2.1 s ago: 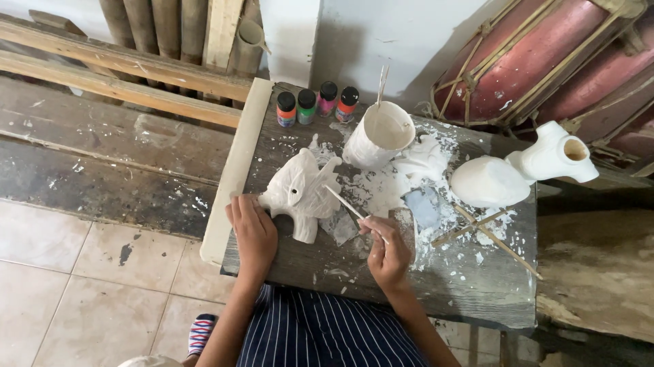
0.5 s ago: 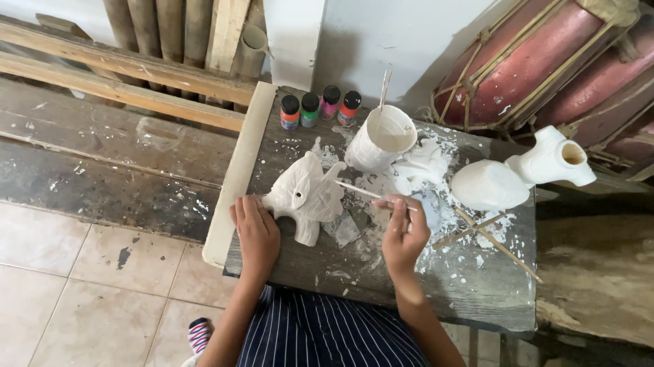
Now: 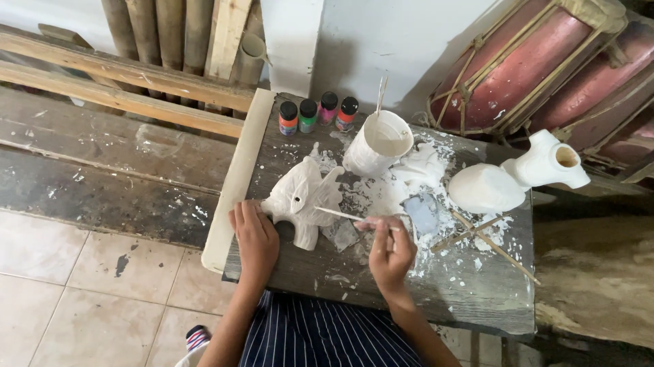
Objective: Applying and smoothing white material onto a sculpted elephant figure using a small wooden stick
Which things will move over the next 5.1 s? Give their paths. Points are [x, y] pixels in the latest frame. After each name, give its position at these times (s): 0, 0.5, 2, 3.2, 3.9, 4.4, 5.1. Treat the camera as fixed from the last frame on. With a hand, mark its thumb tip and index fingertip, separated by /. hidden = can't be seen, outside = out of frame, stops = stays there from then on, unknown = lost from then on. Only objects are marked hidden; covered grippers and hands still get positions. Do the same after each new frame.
thin white-coated wooden stick: [356, 218] [339, 243] [360, 203] [362, 210] [358, 214] [367, 207] [369, 209]
right hand: [381, 226]/[370, 222] [354, 258]/[346, 253] [383, 212]/[374, 207] [387, 232]/[375, 219] [375, 228]/[367, 219] [392, 216]/[380, 210] [394, 218]/[381, 217]

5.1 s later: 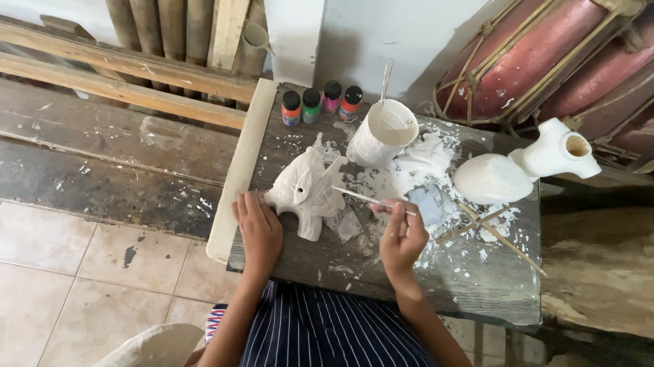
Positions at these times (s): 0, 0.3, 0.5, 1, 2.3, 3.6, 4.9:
thin white-coated wooden stick: [373, 201] [351, 228] [372, 200] [350, 223] [396, 126] [418, 171] [355, 207]
right hand: [399, 210]/[385, 208] [369, 238]/[361, 235] [400, 203]/[385, 203] [369, 234]/[360, 230] [384, 129]/[382, 123] [455, 179]/[443, 179] [379, 215]/[369, 213]

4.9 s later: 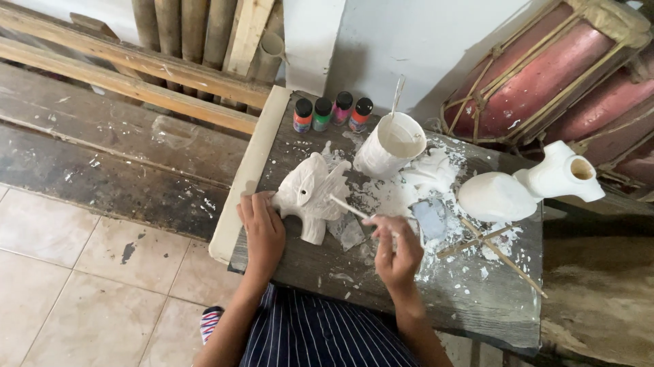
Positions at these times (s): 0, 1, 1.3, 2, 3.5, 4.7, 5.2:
thin white-coated wooden stick: [361, 214] [352, 230] [386, 193] [379, 190] [368, 186] [368, 198] [338, 237]
right hand: [384, 224]/[375, 221] [378, 237]/[367, 234] [414, 196]/[399, 197] [408, 194]/[395, 196] [392, 192]/[380, 192] [398, 198]/[385, 201] [357, 253]/[348, 249]

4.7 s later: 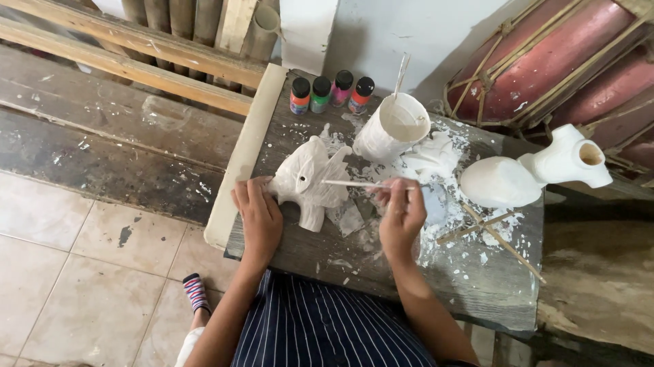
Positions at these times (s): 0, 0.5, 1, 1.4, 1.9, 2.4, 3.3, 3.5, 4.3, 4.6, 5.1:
thin white-coated wooden stick: [367, 185] [336, 225] [371, 191] [340, 227] [372, 189] [360, 201] [347, 202] [358, 188] [446, 147] [431, 129] [414, 124]
right hand: [398, 185]/[384, 188] [354, 240]/[346, 236] [403, 200]/[392, 199] [357, 248]/[350, 241] [395, 201]/[387, 197] [393, 206]/[380, 204] [369, 213]/[360, 210] [383, 197]/[372, 195] [486, 165]/[473, 157] [451, 122]/[441, 126] [400, 121]/[402, 121]

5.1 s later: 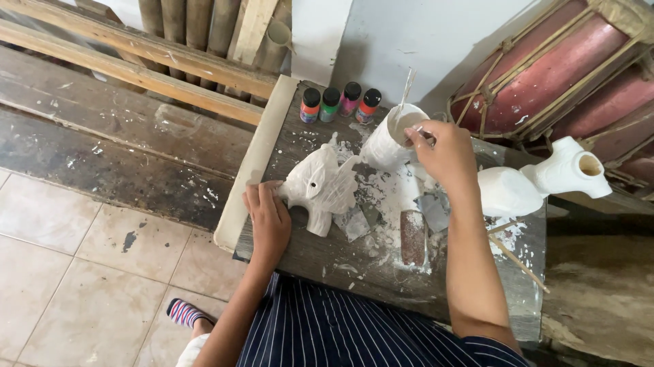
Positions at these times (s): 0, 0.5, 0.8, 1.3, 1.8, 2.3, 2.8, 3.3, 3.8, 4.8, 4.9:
thin white-coated wooden stick: [421, 134] [432, 128] [474, 139] [376, 187] [382, 181] [360, 211] [370, 195] [356, 217] [361, 211] [381, 205] [370, 213]
right hand: [407, 131]/[410, 130] [446, 120]/[436, 123] [520, 136]/[502, 144] [405, 180]/[389, 187] [410, 184]/[398, 184] [381, 224]/[371, 219] [396, 205]/[386, 201] [380, 226]/[370, 223] [390, 218]/[379, 216] [409, 215]/[397, 213] [400, 222]/[388, 221]

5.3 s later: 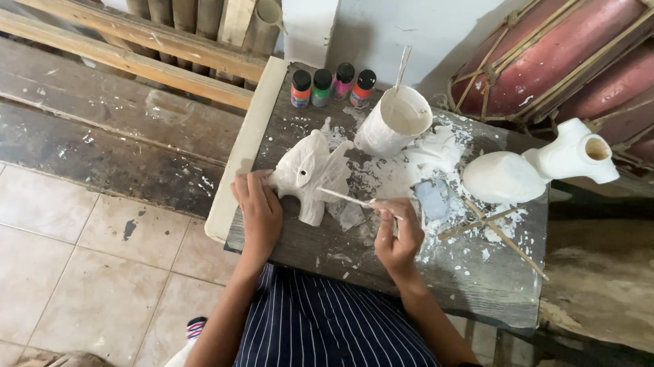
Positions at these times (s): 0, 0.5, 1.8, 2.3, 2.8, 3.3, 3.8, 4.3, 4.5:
thin white-coated wooden stick: [358, 202] [348, 207] [382, 183] [384, 179] [382, 182] [381, 184] [381, 181] [379, 173] [376, 172]
right hand: [388, 211]/[377, 208] [372, 214]/[362, 212] [410, 190]/[399, 188] [418, 175]/[404, 180] [415, 181]/[400, 191] [412, 185]/[396, 197] [411, 175]/[394, 200] [406, 162]/[392, 184] [397, 168]/[382, 172]

